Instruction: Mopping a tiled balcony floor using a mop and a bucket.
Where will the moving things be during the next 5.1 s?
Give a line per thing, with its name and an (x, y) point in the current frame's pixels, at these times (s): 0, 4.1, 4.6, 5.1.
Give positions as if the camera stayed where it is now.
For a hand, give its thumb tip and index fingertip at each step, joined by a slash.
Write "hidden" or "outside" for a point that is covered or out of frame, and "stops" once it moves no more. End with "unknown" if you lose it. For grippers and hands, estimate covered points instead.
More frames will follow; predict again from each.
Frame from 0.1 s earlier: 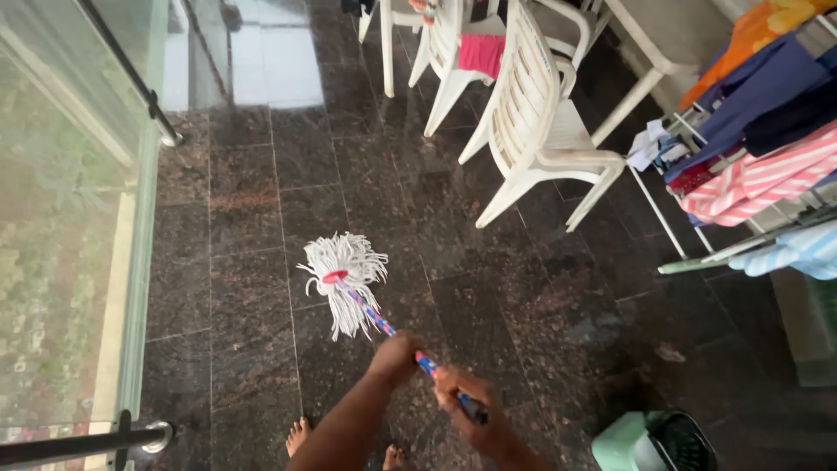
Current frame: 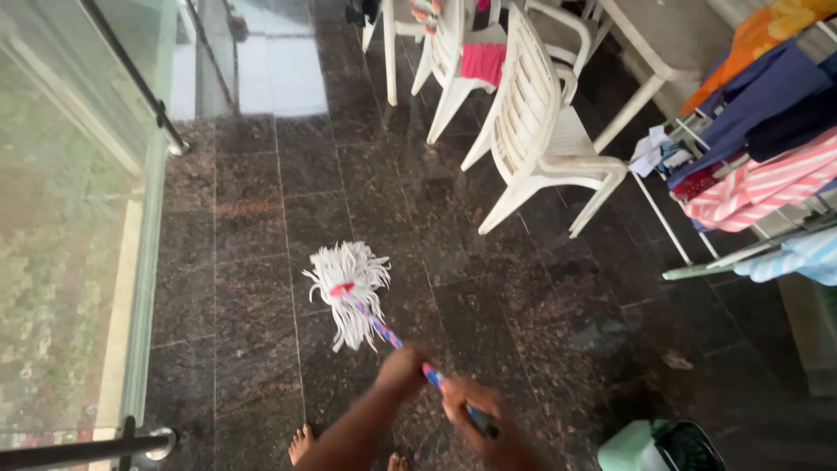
white string mop with patterned handle: (374, 322) (255, 354) (256, 370) (258, 389)
left hand: (431, 375)/(428, 372) (319, 393)/(316, 388) unknown
right hand: (449, 400)/(454, 404) (312, 433)/(320, 430) unknown

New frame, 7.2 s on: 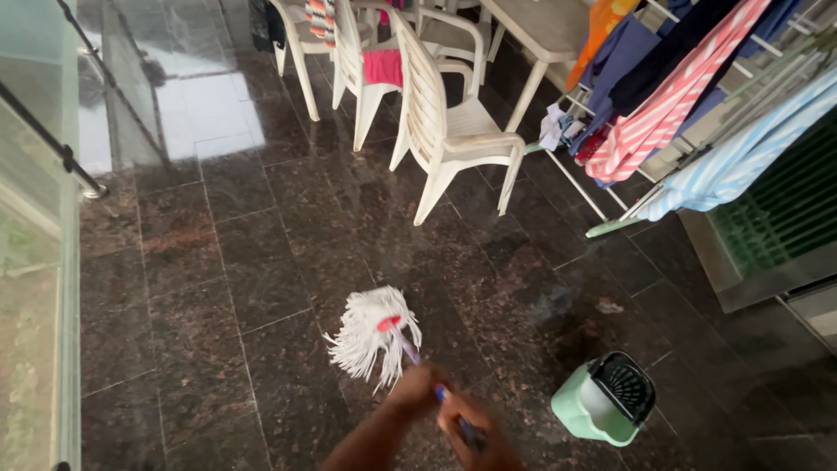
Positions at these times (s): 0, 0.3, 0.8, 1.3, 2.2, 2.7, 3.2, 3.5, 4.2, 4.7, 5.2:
white string mop with patterned handle: (408, 348) (416, 331) (427, 357) (434, 356) (429, 331) (420, 259) (429, 275) (428, 224) (445, 241) (487, 251) (511, 250)
left hand: (446, 396)/(446, 390) (450, 386)/(452, 378) (468, 416)/(471, 412) (478, 406)/(473, 404) (472, 390)/(474, 386) (437, 310)/(441, 306) (460, 336)/(455, 334) (443, 282)/(448, 267) (467, 286)/(466, 295) (519, 319)/(518, 313) (530, 289)/(531, 295)
right hand: outside (451, 410)/(454, 401) (476, 430)/(480, 436) (470, 405)/(473, 393) unknown

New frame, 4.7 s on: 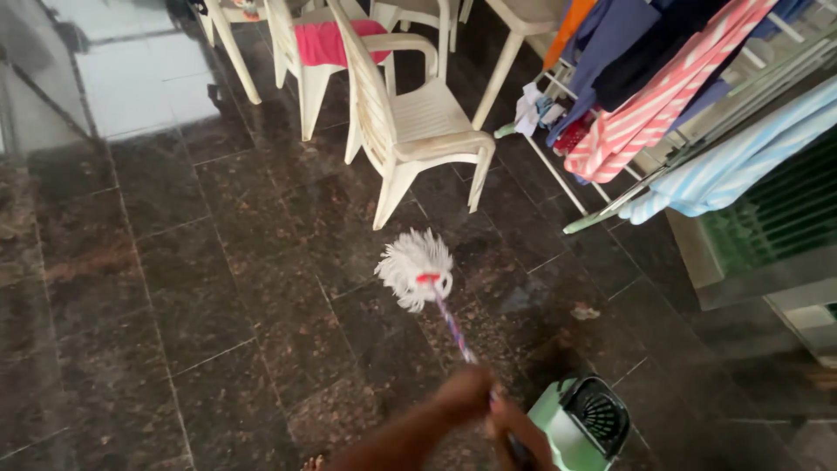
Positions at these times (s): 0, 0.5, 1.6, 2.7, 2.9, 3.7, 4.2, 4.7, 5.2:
white string mop with patterned handle: (450, 323) (479, 314) (490, 384) (385, 451) (358, 452) outside outside outside outside
left hand: (492, 399)/(491, 389) (503, 347)/(505, 352) (551, 434)/(541, 428) (470, 449)/(463, 448) (432, 445)/(428, 432) outside outside outside outside
right hand: (476, 392)/(477, 374) (529, 385)/(520, 378) outside outside outside outside outside outside outside

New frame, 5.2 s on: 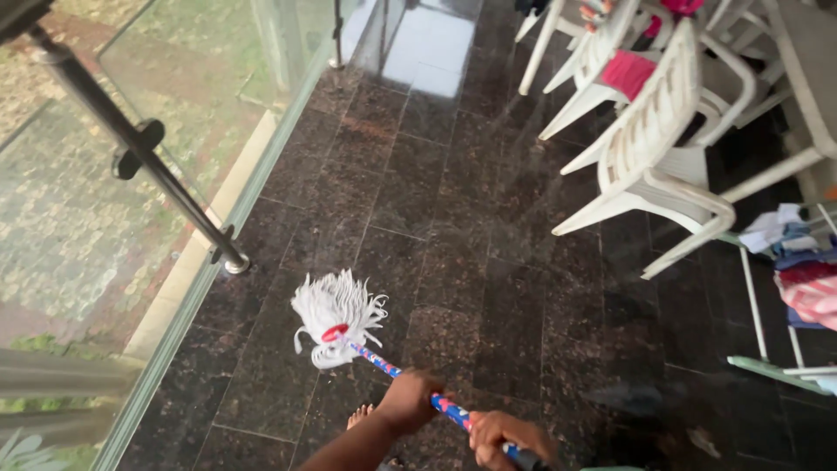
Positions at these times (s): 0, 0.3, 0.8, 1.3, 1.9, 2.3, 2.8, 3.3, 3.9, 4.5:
white string mop with patterned handle: (375, 360) (353, 343) (361, 414) (294, 353) (238, 318) (213, 335) (147, 370) (144, 423) (119, 450) (250, 412)
left hand: (448, 396)/(435, 397) (413, 372)/(410, 370) (435, 426)/(423, 427) (359, 378)/(356, 374) (307, 351)/(306, 349) (300, 372)/(291, 369) (265, 384)/(259, 388) (263, 438)/(257, 440) (246, 462)/(241, 458) (332, 447)/(334, 440)
right hand: (481, 446)/(489, 449) (449, 407)/(445, 409) outside (360, 449)/(364, 449) (278, 408)/(275, 406) (272, 435)/(275, 434) (195, 450)/(203, 459) outside outside outside

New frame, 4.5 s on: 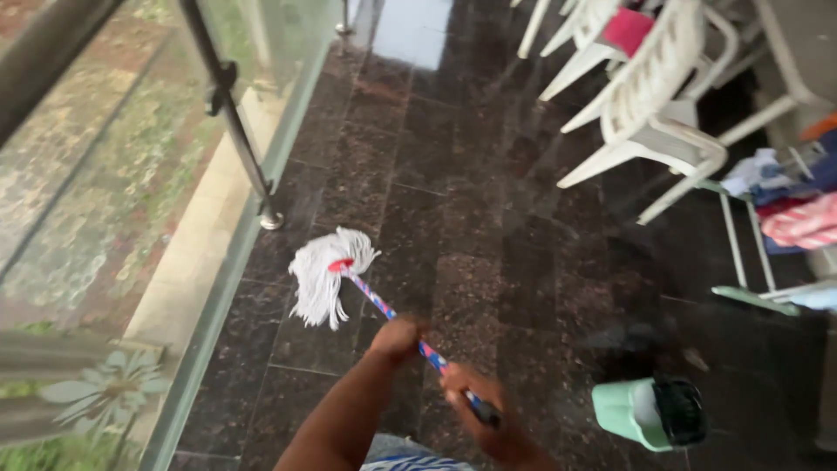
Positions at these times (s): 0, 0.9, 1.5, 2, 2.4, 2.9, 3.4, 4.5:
white string mop with patterned handle: (375, 300) (469, 334) (508, 387) (517, 335) (516, 362) (519, 324) (523, 337) (596, 355)
left hand: (425, 342)/(425, 337) (498, 384)/(502, 368) (544, 458)/(543, 451) (518, 410)/(516, 401) (547, 438)/(551, 431) (517, 404)/(513, 392) (531, 407)/(532, 404) (590, 407)/(590, 409)
right hand: (452, 397)/(449, 393) (535, 438)/(534, 433) outside (534, 445)/(537, 438) (561, 454)/(557, 458) (520, 418)/(538, 407) (535, 413)/(539, 406) (629, 445)/(633, 451)

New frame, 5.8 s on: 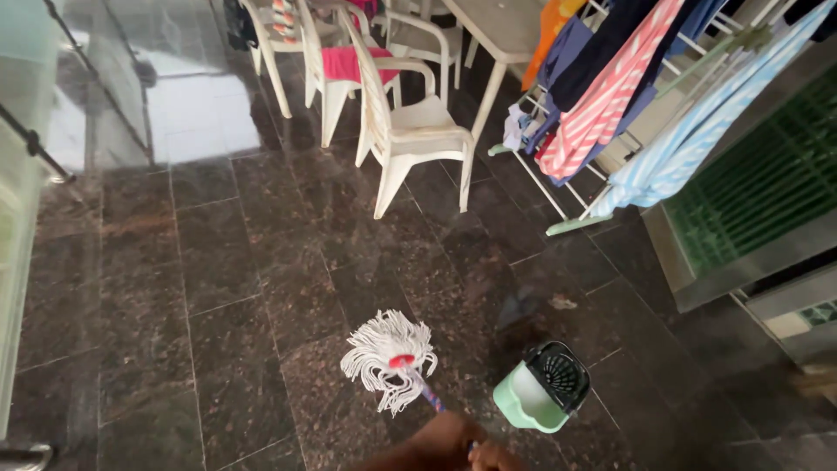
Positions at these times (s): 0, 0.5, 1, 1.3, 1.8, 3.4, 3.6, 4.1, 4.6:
white string mop with patterned handle: (424, 389) (421, 325) (439, 333) (440, 296) (504, 335) (470, 278) (462, 275) (445, 246) (455, 295)
left hand: (473, 458)/(477, 448) (464, 388)/(463, 385) (491, 391)/(495, 386) (469, 340)/(470, 335) (566, 388)/(561, 383) (524, 334)/(518, 330) (506, 326)/(502, 322) (477, 292)/(476, 287) (513, 328)/(509, 326)

